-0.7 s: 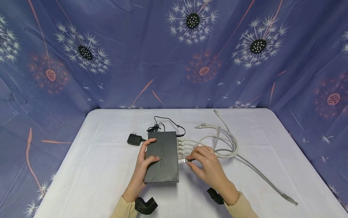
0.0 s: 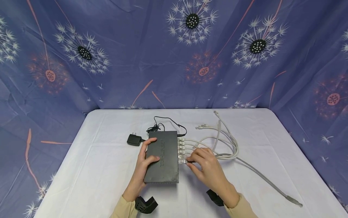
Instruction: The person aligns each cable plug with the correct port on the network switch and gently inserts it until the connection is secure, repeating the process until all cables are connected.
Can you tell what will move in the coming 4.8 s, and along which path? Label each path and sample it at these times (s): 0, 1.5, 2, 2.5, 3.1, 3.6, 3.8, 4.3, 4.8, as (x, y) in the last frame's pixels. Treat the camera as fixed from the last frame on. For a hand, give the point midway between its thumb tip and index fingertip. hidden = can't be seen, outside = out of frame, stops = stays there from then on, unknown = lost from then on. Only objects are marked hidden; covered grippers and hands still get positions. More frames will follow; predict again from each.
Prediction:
long gray ethernet cable: (240, 159) (241, 162) (241, 162) (242, 161) (241, 163) stops
right hand: (190, 163) (190, 162) (190, 161) (191, 160) (195, 159) (201, 152) (202, 151) (202, 155) (208, 157)

